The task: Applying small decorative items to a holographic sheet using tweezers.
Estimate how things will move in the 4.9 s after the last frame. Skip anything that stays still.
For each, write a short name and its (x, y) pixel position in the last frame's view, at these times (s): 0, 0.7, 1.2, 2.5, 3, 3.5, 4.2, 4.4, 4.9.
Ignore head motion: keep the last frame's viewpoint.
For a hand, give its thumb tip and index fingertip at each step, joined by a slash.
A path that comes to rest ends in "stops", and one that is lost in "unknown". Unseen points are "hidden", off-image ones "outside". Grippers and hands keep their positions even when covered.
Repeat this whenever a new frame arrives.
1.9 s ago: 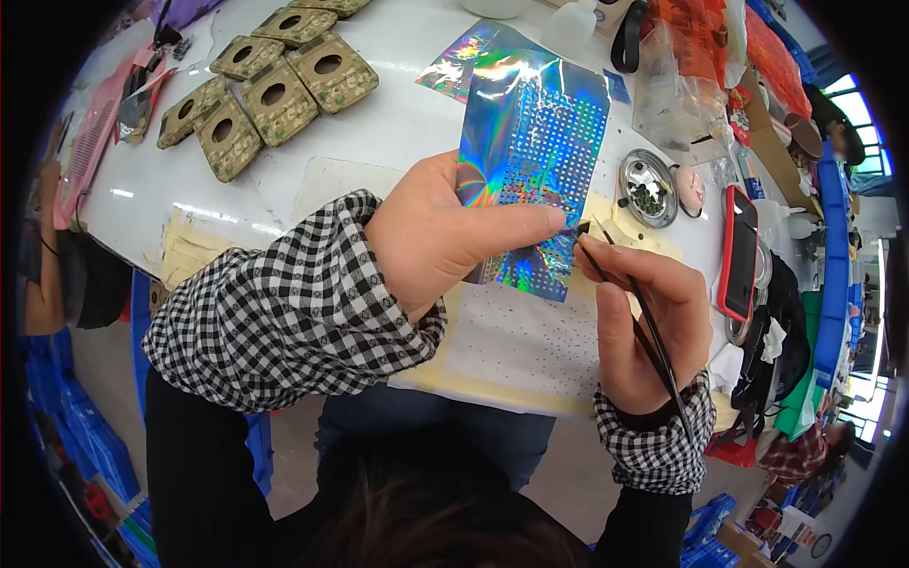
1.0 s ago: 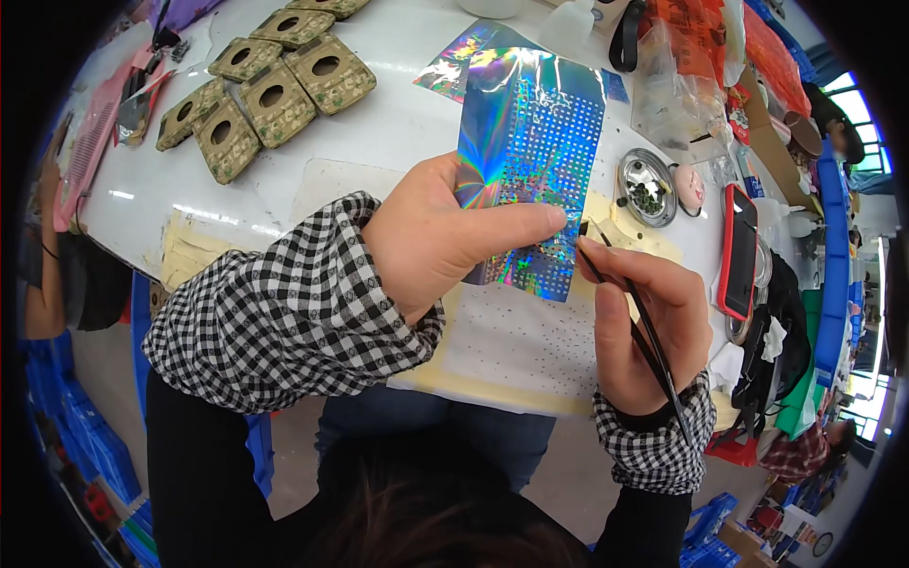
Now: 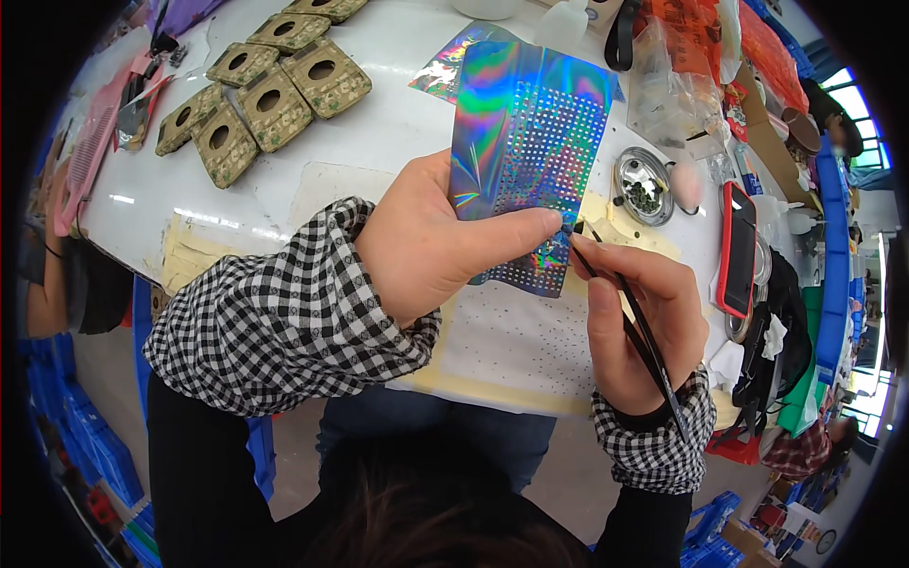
large holographic sheet: (524, 165) (528, 168) (520, 168) (543, 155) (510, 60) (561, 35) stops
small holographic sheet piece: (618, 87) (618, 87) (618, 87) (618, 87) (618, 87) (618, 87) (618, 87) (618, 87) (592, 92)
black tweezers: (642, 337) (644, 339) (663, 327) (669, 313) (732, 303) (761, 286) (765, 275) (762, 276) (763, 264)
left hand: (553, 222)/(558, 196) (553, 224)/(556, 195) (547, 217)/(549, 191) (534, 175)/(552, 159) (471, 73)/(457, 54) (487, 61)/(486, 15) (591, 86)/(564, 54) (585, 86)/(572, 75) (584, 75)/(576, 54)
right hand: (583, 286)/(604, 246) (587, 284)/(603, 247) (618, 289)/(636, 246) (615, 267)/(642, 256) (717, 243)/(725, 238) (781, 228)/(761, 220) (785, 215)/(766, 210) (783, 212)/(763, 207) (780, 203)/(760, 198)

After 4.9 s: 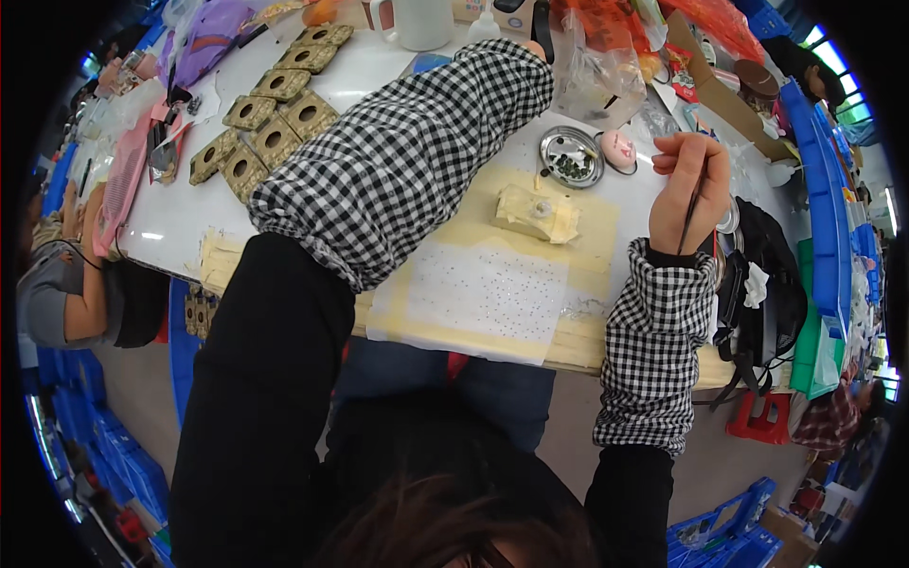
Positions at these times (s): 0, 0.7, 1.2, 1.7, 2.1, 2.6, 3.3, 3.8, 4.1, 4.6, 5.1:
small holographic sheet piece: (512, 92) (463, 112) (471, 124) (484, 135) (485, 125) (484, 124) (498, 137) (492, 124) (483, 124) stops
black tweezers: (695, 199) (697, 202) (696, 208) (690, 214) (684, 214) (682, 208) (680, 209) (681, 210) (677, 204) stops
left hand: (530, 79)/(522, 62) (451, 95)/(457, 101) (452, 104)/(458, 116) (462, 111)/(476, 129) (455, 102)/(479, 115) (454, 106)/(476, 122) (486, 169)/(480, 101) (482, 150)/(480, 91) (496, 159)/(493, 86) (336, 92)/(315, 84) (330, 142)/(302, 110)
right hand: (693, 137)/(678, 140) (695, 144)/(680, 144) (697, 147)/(680, 148) (699, 153)/(664, 150) (691, 148)/(658, 151) (685, 146)/(655, 150) (678, 146)/(653, 151) stops

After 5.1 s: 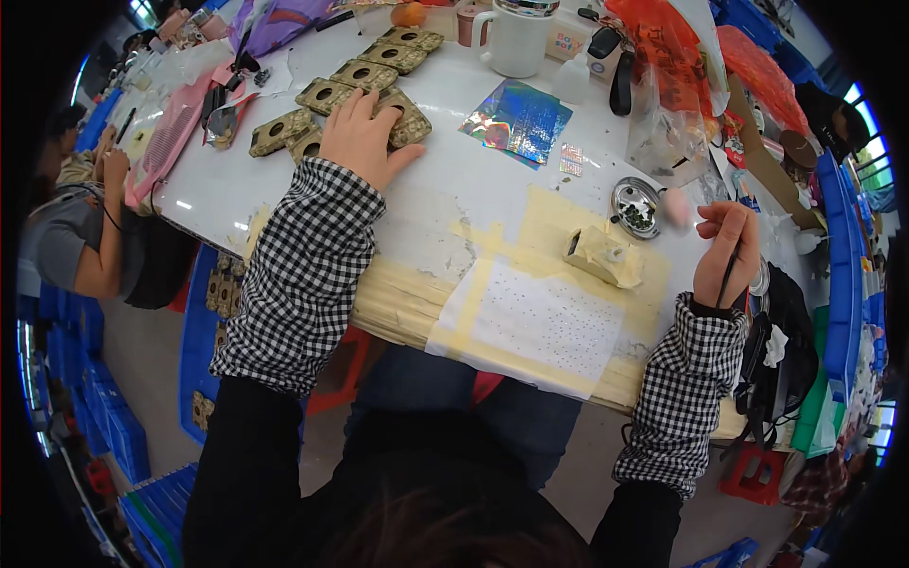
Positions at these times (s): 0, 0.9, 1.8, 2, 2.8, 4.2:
large holographic sheet: (524, 122) (525, 131) (556, 133) (557, 137) (557, 145) (590, 197)
black tweezers: (733, 258) (728, 263) (731, 272) (730, 275) (730, 278) (680, 269)
left hand: (414, 145)/(390, 106) (516, 122)/(495, 97) (530, 123)/(550, 117) (530, 127)/(551, 121) (527, 128)/(549, 127) (563, 190)/(579, 173)
right hand: (737, 208)/(715, 207) (732, 207)/(711, 210) (735, 219)/(712, 220) (735, 219)/(713, 219) (735, 217)/(713, 219) (625, 244)/(653, 248)

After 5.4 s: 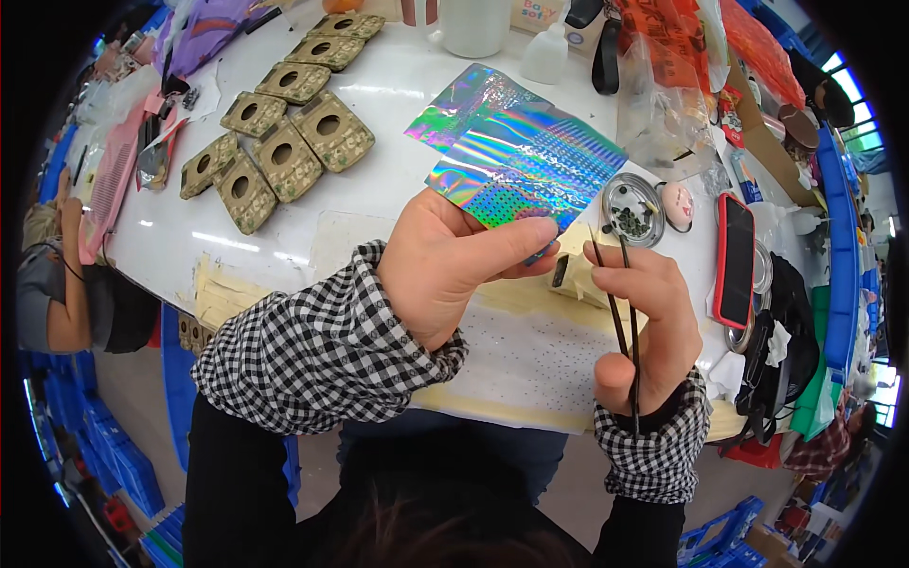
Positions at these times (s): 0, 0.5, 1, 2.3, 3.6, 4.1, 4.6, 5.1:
large holographic sheet: (525, 176) (521, 178) (525, 181) (524, 190) (532, 203) (532, 201) stops
black tweezers: (625, 324) (604, 330) (613, 330) (621, 338) (591, 344) (593, 344) (596, 350) (602, 348)
left hand: (542, 228)/(548, 199) (546, 235)/(551, 201) (550, 239)/(557, 207) (550, 239)/(553, 201) (555, 240)/(561, 218) (554, 243)/(559, 222) (557, 242)/(557, 210) (557, 244)/(564, 216)
right hand: (570, 392)/(605, 272) (535, 356)/(581, 290) (546, 355)/(589, 286) (563, 316)/(601, 272) (554, 307)/(580, 281) (553, 311)/(578, 285) stops

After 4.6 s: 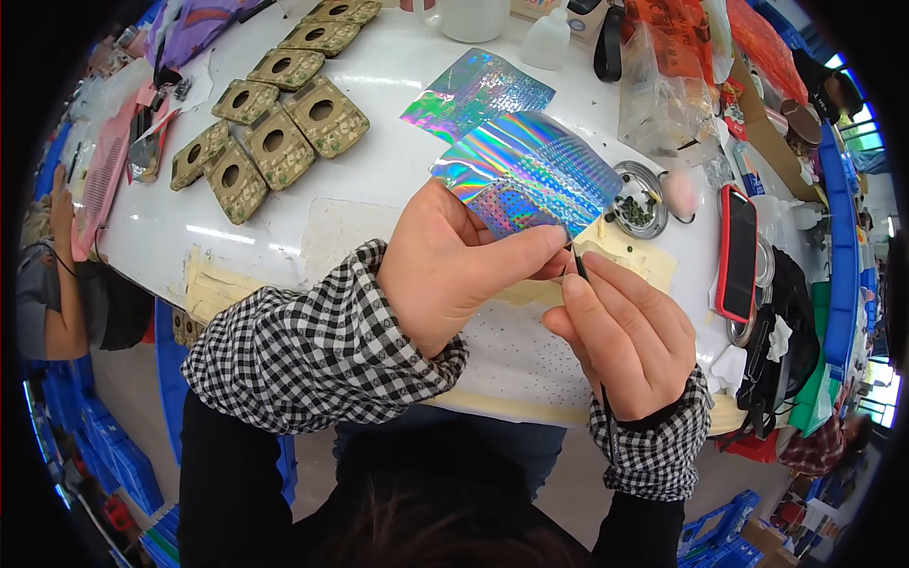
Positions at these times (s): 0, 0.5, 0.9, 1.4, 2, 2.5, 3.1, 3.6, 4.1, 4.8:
large holographic sheet: (527, 180) (524, 181) (470, 134) (465, 115) (462, 116) (474, 127) (515, 160) (511, 166) (512, 174) (506, 169)
black tweezers: (596, 344) (602, 342) (574, 381) (535, 402) (526, 412) (617, 392) (607, 328) (605, 327) (604, 330) (583, 336)
left hand: (556, 230)/(557, 195) (557, 232)/(564, 202) (509, 158)/(514, 139) (509, 130)/(509, 121) (507, 134)/(506, 129) (517, 160)/(528, 150) (533, 213)/(548, 181) (537, 220)/(552, 188) (540, 218)/(553, 191) (537, 212)/(547, 188)
right hand: (550, 307)/(575, 278) (553, 309)/(580, 275) (532, 349)/(546, 323) (493, 434)/(515, 366) (499, 418)/(506, 388) (557, 432)/(591, 368) (545, 314)/(578, 290) (550, 300)/(576, 280) (549, 303)/(577, 280) (528, 311)/(563, 290)

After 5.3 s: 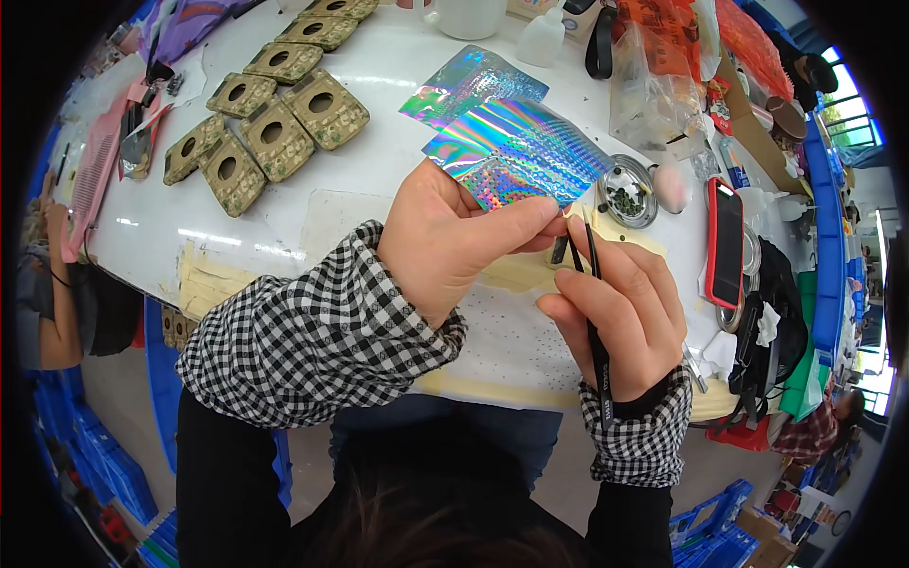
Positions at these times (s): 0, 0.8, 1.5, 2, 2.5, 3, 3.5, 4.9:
large holographic sheet: (517, 159) (518, 163) (507, 154) (475, 105) (474, 102) (480, 112) (516, 126) (513, 165)
black tweezers: (592, 317) (589, 316) (590, 323) (545, 389) (541, 387) (578, 384) (636, 314) (607, 308)
left hand: (546, 199)/(553, 178) (546, 204)/(553, 178) (537, 188)/(544, 164) (510, 130)/(513, 122) (504, 125)/(511, 118) (521, 142)/(524, 128) (541, 187)/(540, 161) (541, 200)/(552, 177)
right hand: (538, 292)/(573, 273) (536, 292)/(571, 273) (531, 304)/(567, 285) (508, 384)/(532, 365) (511, 372)/(528, 357) (532, 382)/(553, 353) (577, 283)/(603, 259) (551, 282)/(578, 262)

